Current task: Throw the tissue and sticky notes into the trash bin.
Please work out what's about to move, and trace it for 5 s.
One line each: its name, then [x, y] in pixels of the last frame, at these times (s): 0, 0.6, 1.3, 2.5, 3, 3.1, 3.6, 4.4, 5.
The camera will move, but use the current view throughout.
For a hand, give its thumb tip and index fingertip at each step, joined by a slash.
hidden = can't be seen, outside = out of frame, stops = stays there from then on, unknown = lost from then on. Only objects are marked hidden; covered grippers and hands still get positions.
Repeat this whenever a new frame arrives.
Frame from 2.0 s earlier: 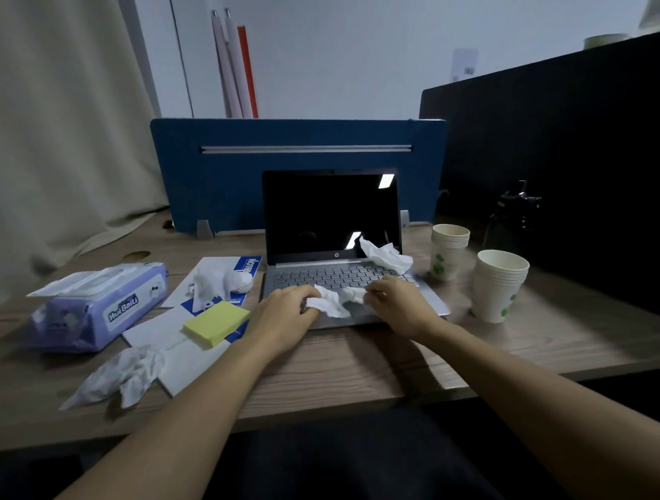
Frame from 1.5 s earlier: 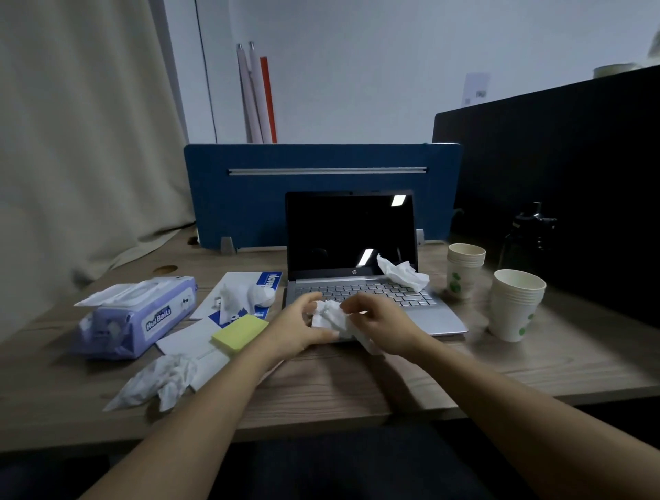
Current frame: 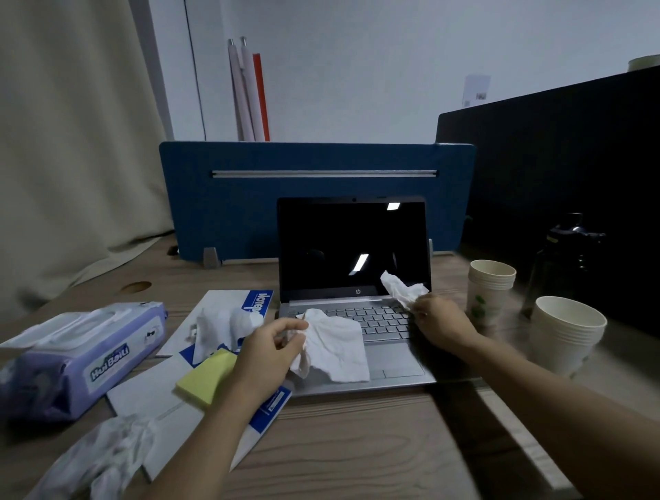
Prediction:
crumpled white tissue: [328, 345] [325, 348] [254, 311] [195, 326] [205, 339] [200, 341] [192, 343] [180, 348] [35, 360]
crumpled white tissue: [403, 291] [348, 342] hidden hidden hidden hidden hidden hidden hidden
crumpled white tissue: [219, 329] [219, 329] hidden [279, 296] [293, 350] [282, 362] [246, 366] hidden hidden
crumpled white tissue: [98, 458] [98, 458] [98, 458] [98, 458] [98, 458] [98, 458] [98, 458] [98, 458] [66, 481]
left hand: [301, 334]/[307, 325] [299, 318]/[307, 331] [225, 297]/[225, 285] [151, 302]/[157, 293] [177, 314]/[183, 303] [180, 320]/[188, 307] [195, 337]/[203, 328] [145, 324]/[143, 310] outside
right hand: [422, 315]/[412, 311] [395, 351]/[361, 351] [335, 331]/[309, 310] [288, 277]/[282, 277] [270, 290]/[261, 287] [255, 310]/[246, 308] [251, 302]/[244, 304] [234, 303]/[240, 289] [114, 440]/[139, 401]

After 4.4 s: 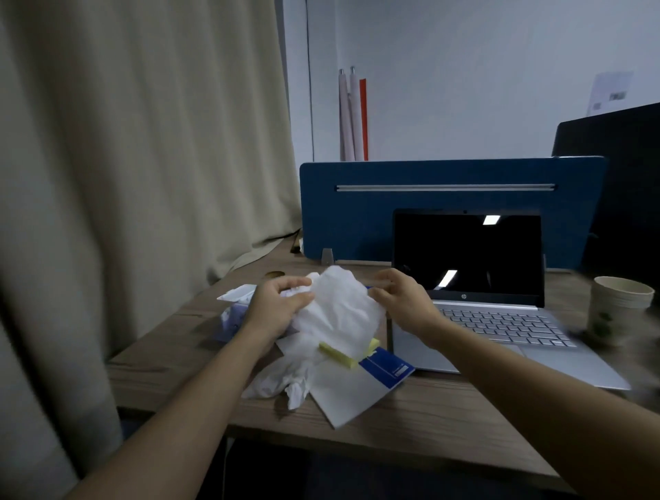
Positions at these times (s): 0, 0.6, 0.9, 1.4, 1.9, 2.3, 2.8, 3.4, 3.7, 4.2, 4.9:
crumpled white tissue: [335, 312] [260, 303] [267, 310] [370, 322] [437, 352] [449, 366] [543, 398] outside outside outside outside
crumpled white tissue: [284, 377] [277, 380] [310, 376] [427, 332] hidden hidden hidden hidden hidden hidden hidden
left hand: [311, 293]/[311, 283] [228, 289]/[225, 278] [237, 295]/[236, 283] [347, 303]/[346, 290] [397, 318]/[398, 316] [423, 344]/[415, 321] [508, 365]/[502, 339] outside outside outside outside
right hand: [370, 287]/[372, 278] [291, 368]/[300, 348] [327, 344]/[321, 344] [434, 313]/[432, 303] [462, 315]/[459, 312] [466, 335]/[466, 333] [554, 360]/[552, 347] outside outside outside outside

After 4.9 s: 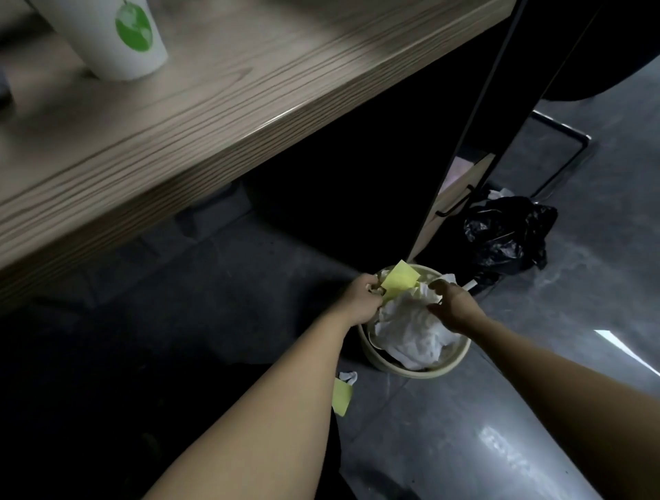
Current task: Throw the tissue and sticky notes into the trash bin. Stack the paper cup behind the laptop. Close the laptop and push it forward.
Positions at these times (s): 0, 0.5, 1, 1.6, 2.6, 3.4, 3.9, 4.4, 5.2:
crumpled white tissue: [412, 330] [417, 343] [417, 343] hidden hidden hidden hidden hidden hidden
stack of white paper cups: [108, 36] [108, 36] [108, 36] outside outside outside stops
left hand: [381, 298]/[385, 287] [357, 289]/[365, 269] [170, 264]/[187, 241] outside outside unknown
right hand: [429, 306]/[433, 287] [405, 272]/[403, 259] [251, 198]/[260, 199] outside outside outside outside outside outside

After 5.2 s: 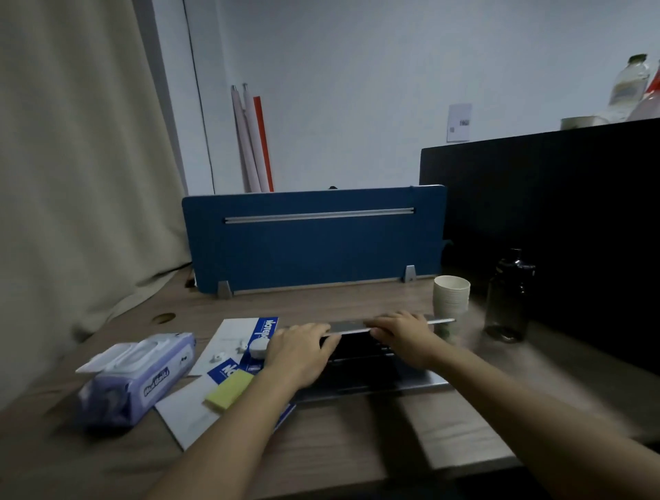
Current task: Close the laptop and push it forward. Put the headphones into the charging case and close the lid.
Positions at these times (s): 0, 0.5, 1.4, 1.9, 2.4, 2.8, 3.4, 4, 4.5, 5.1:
silver HP laptop: [366, 356] [358, 346] [344, 302] stops
white earbud charging case: [260, 347] [260, 347] [260, 347] [260, 347] [260, 347] [260, 347] [263, 336] [267, 326] [263, 334] [279, 337]
left hand: [338, 331]/[329, 325] [322, 385]/[326, 350] [316, 330]/[319, 305] [322, 320]/[320, 301] [312, 333]/[307, 317] [252, 356]/[243, 332] [245, 350]/[240, 333] [262, 339]/[256, 316] [261, 348]/[256, 327] [259, 340]/[257, 324]
right hand: [371, 326]/[364, 318] [368, 379]/[364, 354] [350, 322]/[348, 308] [347, 315]/[348, 305] [330, 339]/[330, 329] [288, 351]/[288, 335] [260, 340]/[262, 325] [269, 326]/[267, 316] [269, 330]/[269, 320] [276, 320]/[274, 317]

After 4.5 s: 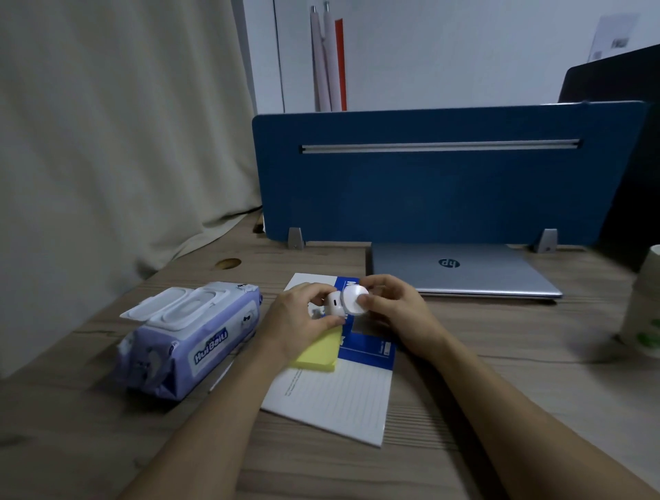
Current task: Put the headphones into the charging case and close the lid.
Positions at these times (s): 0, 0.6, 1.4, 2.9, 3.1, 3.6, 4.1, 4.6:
white earbud charging case: [348, 301] [369, 309] [387, 314] [394, 310] [393, 311] [395, 312] [409, 309] [417, 315]
white earbud: [318, 309] [318, 309] [318, 309] hidden hidden [326, 304] [383, 346] [383, 346]
left hand: [344, 320]/[338, 290] [342, 309]/[338, 286] [333, 311]/[321, 292] [339, 297]/[333, 282] [329, 307]/[318, 283] [327, 301]/[324, 299] [380, 303]/[384, 304] [407, 345]/[409, 333]
right hand: [357, 297]/[356, 283] [367, 284]/[364, 280] [388, 285]/[392, 275] [401, 287]/[391, 284] [400, 285]/[392, 283] [399, 282]/[392, 279] [413, 275]/[398, 286] [424, 293]/[411, 286]

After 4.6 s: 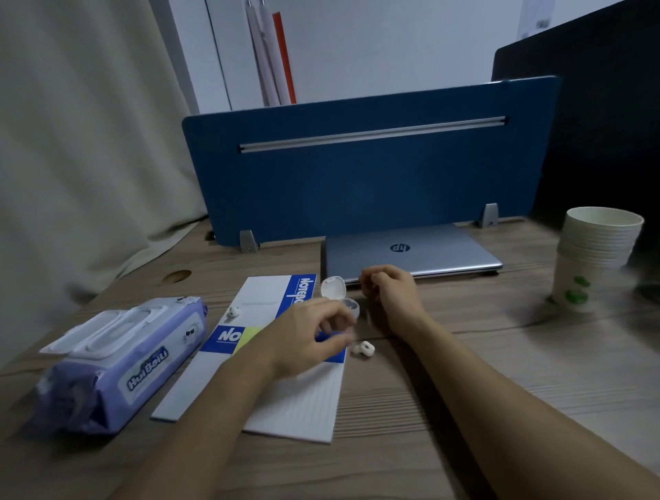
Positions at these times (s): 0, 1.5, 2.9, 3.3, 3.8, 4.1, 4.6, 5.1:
white earbud: [363, 349] [341, 309] [334, 310] stops
white earbud: [232, 313] [232, 313] [232, 313] [232, 313] [240, 308] [244, 305] [250, 301] [319, 309]
left hand: [355, 336]/[357, 324] [348, 307]/[334, 294] [335, 300]/[324, 298] [329, 299]/[319, 293] [269, 289]/[269, 278] [251, 307]/[244, 279] [254, 304]/[252, 280] [323, 301]/[313, 295]
right hand: [374, 280]/[361, 275] [370, 304]/[351, 296] [376, 316]/[348, 305] stops

